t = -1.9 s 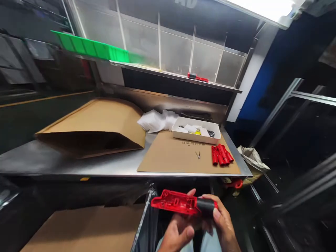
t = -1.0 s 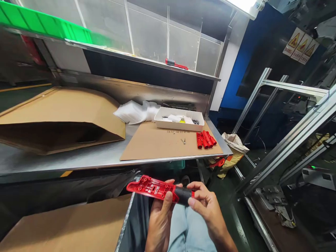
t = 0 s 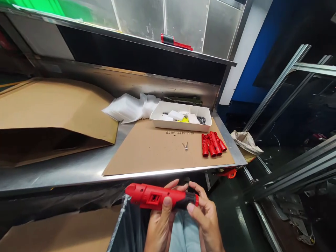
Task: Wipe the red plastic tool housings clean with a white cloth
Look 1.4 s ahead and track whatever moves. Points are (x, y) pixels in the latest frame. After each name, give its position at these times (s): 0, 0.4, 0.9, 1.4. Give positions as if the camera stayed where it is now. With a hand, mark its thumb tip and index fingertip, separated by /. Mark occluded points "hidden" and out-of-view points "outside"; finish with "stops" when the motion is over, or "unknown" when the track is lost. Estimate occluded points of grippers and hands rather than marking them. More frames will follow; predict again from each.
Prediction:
red tool housing with black grip: (162, 197) (168, 197) (160, 211) (154, 211)
left hand: (167, 194)/(173, 184) (176, 195)/(180, 183) (181, 207)/(183, 195) (171, 208)/(173, 197)

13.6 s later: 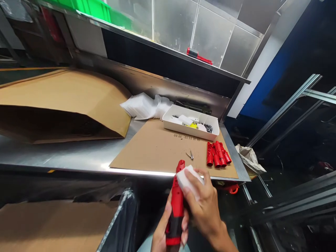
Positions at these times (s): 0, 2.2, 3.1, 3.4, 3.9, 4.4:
red tool housing with black grip: (177, 204) (175, 189) (167, 193) (165, 193) (169, 190) (173, 187)
white cloth: (189, 181) (178, 191) (168, 186) (165, 191) (173, 202) (175, 201)
left hand: (172, 200)/(177, 192) (175, 194)/(176, 192) (164, 198)/(168, 197) (163, 199)/(165, 197) (167, 194)/(172, 195) (170, 193)/(177, 192)
right hand: (182, 202)/(176, 184) (176, 191)/(171, 180) (169, 190)/(162, 183) (168, 189)/(161, 183) (170, 206)/(165, 194) (175, 204)/(169, 195)

